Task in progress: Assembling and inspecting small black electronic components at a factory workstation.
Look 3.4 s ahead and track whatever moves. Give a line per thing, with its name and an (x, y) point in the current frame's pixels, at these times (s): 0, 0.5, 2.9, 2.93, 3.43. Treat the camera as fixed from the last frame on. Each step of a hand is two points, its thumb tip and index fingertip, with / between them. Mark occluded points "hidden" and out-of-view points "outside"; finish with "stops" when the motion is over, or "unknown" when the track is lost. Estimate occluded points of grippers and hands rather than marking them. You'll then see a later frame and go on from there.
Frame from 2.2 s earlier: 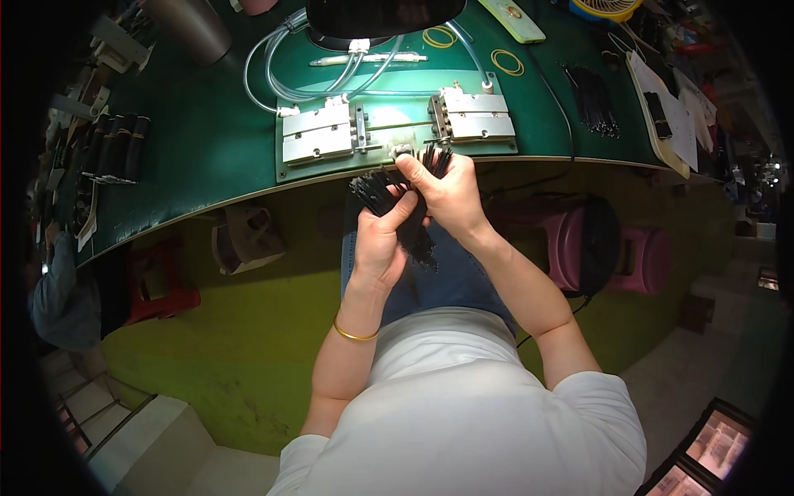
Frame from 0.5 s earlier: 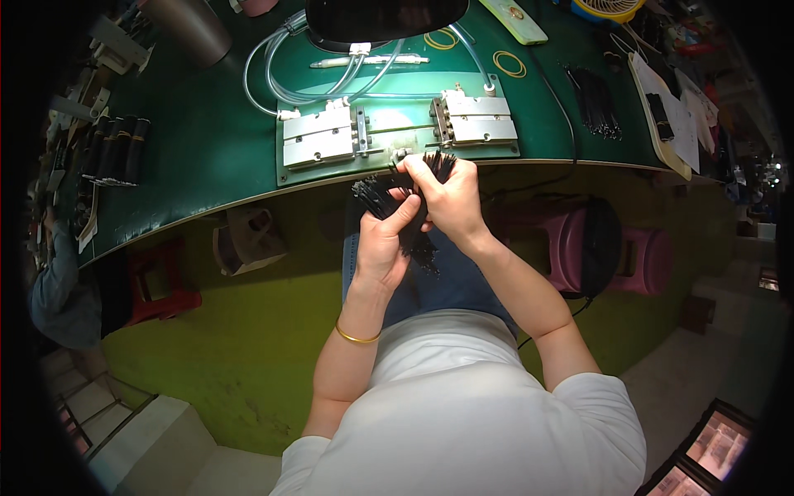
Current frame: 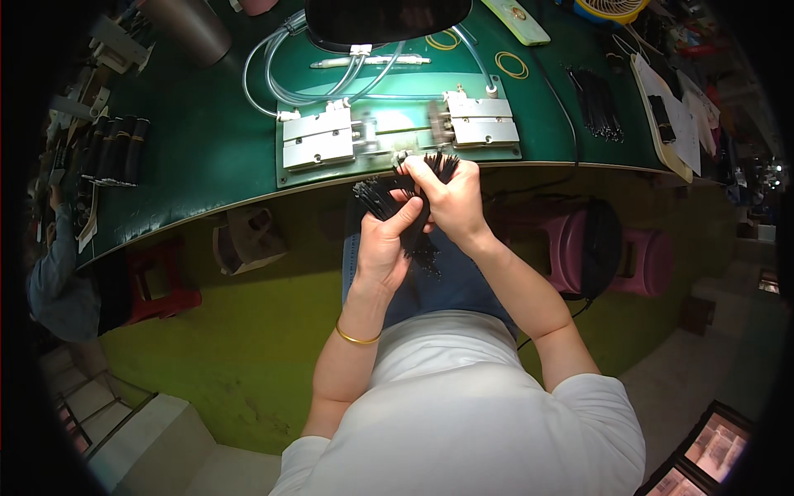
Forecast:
bundle of black wires: (408, 206) (409, 209) (420, 218) (419, 217) (401, 218)
right hand: (410, 161)/(404, 175) (407, 165)/(404, 183) (424, 156)/(422, 171) (424, 157)/(422, 171) (402, 169)/(397, 180)

